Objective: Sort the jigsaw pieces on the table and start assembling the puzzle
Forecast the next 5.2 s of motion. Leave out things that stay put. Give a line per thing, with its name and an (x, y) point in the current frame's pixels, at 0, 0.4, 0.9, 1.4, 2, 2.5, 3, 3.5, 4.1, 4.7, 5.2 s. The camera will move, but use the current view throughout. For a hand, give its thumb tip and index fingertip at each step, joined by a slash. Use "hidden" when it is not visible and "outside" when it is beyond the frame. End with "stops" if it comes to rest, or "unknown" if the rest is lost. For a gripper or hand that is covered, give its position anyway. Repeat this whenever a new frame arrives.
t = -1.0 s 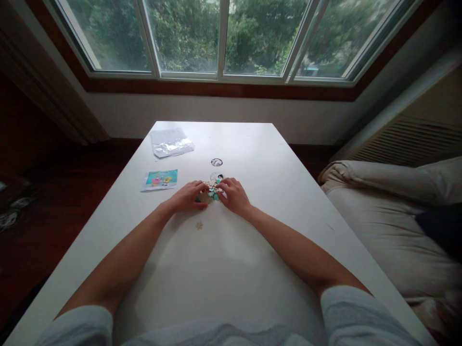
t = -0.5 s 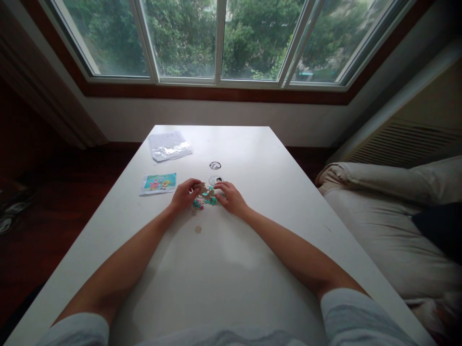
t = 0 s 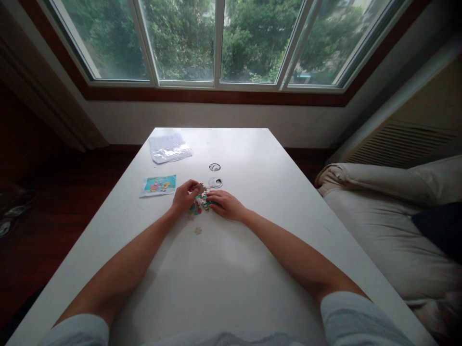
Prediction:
pile of small jigsaw pieces: (201, 202) (209, 204) stops
left hand: (199, 189)/(200, 188) (209, 194)/(208, 193) (211, 195)/(210, 194) (211, 194)/(211, 196) (211, 193)/(209, 195) (212, 196)/(209, 194) (213, 198)/(213, 196) (211, 197)/(212, 197) (208, 192)/(208, 191) (210, 195)/(211, 194) (207, 193)/(207, 196)
right hand: (211, 207)/(205, 201) (216, 195)/(215, 194) (217, 194)/(217, 194) (215, 196)/(216, 196) (217, 196)/(218, 195) (218, 195)/(220, 195) (221, 194)/(223, 195) (216, 196)/(216, 198) (214, 198)/(216, 200) (216, 195)/(217, 198) (218, 194)/(215, 190)

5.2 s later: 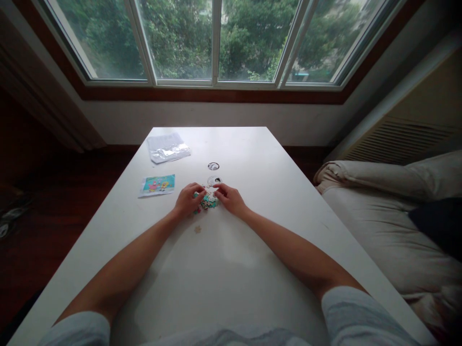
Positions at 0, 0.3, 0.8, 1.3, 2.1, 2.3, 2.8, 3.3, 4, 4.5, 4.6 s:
left hand: (206, 192)/(205, 195) (196, 189)/(200, 187) (197, 195)/(202, 194) (199, 202)/(202, 200) (209, 197)/(209, 199) (210, 197)/(210, 199) (210, 198)/(210, 199) (208, 195)/(207, 197) (207, 195)/(205, 198) (201, 193)/(203, 191) (201, 192)/(202, 192)
right hand: (217, 193)/(214, 189) (209, 208)/(207, 196) (211, 204)/(208, 203) (218, 195)/(213, 192) (215, 195)/(213, 192) (216, 195)/(214, 192) (218, 195)/(214, 190) (214, 197)/(212, 196) (213, 196)/(212, 196) (215, 197)/(212, 194) (215, 200)/(216, 198)

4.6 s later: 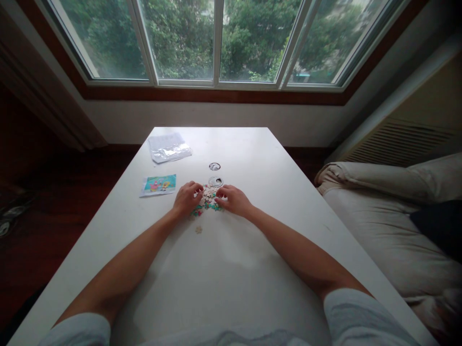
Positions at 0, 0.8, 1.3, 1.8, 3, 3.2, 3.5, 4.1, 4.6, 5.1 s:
left hand: (203, 192)/(204, 192) (205, 195)/(206, 195) (209, 205)/(210, 202) (209, 200)/(212, 199) (209, 194)/(212, 194) (211, 197)/(214, 196) (213, 200)/(216, 199) (212, 198)/(216, 196) (213, 200)/(217, 199) (213, 201)/(219, 202)

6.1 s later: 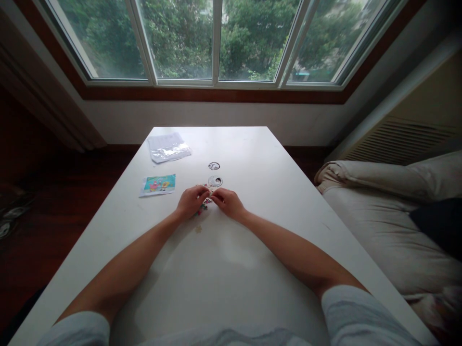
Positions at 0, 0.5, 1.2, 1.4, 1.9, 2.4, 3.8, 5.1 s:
pile of small jigsaw pieces: (206, 202) (207, 202) (206, 202) (207, 202) (207, 202) (208, 199) (196, 204) (194, 205)
left hand: (208, 194)/(209, 195) (211, 196)/(211, 197) (207, 194)/(207, 195) (209, 196)/(209, 195) (210, 196)/(209, 196) (206, 195)/(206, 197) (190, 198)/(192, 194) (188, 193)/(191, 194)
right hand: (211, 198)/(213, 200) (215, 196)/(216, 198) (215, 196)/(214, 197) (214, 197)/(213, 196) (215, 196)/(214, 196) (217, 193)/(213, 189) (201, 200)/(197, 190) (198, 210)/(199, 204)

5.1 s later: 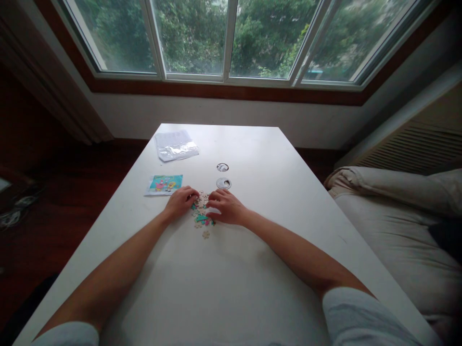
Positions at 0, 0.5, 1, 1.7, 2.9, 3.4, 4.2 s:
left hand: (196, 197)/(199, 197) (195, 197)/(198, 198) (203, 201)/(204, 201) (207, 212)/(209, 203) (199, 213)/(204, 198) (196, 199)/(200, 199) (203, 199)/(203, 200)
right hand: (207, 216)/(208, 209) (205, 209)/(208, 210) (210, 201)/(209, 202) (216, 198)/(213, 194) (218, 211)/(217, 197) (212, 201)/(209, 201) (211, 202)/(209, 198)

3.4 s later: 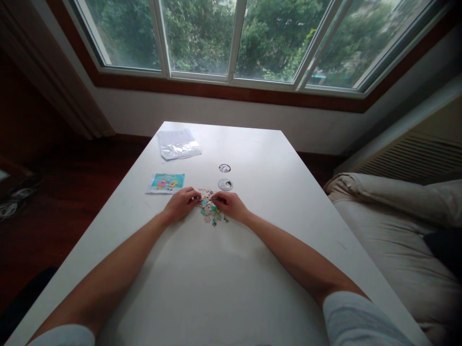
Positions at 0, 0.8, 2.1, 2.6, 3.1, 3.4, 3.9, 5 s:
pile of small jigsaw pieces: (210, 208) (211, 209) (196, 205) (194, 206) (204, 204) (205, 202) (205, 203) (203, 205)
turquoise puzzle picture card: (167, 183) (167, 183) (176, 185) (168, 183) (175, 179) stops
left hand: (199, 200)/(202, 199) (206, 199)/(206, 200) (187, 183)/(195, 187) (180, 180)/(186, 182) (196, 197)/(197, 194) stops
right hand: (214, 202)/(212, 201) (213, 203)/(212, 199) (204, 224)/(200, 202) (201, 199)/(199, 198) (211, 190)/(210, 186) (211, 190)/(210, 187) (212, 188)/(212, 189) (212, 205)/(209, 199)

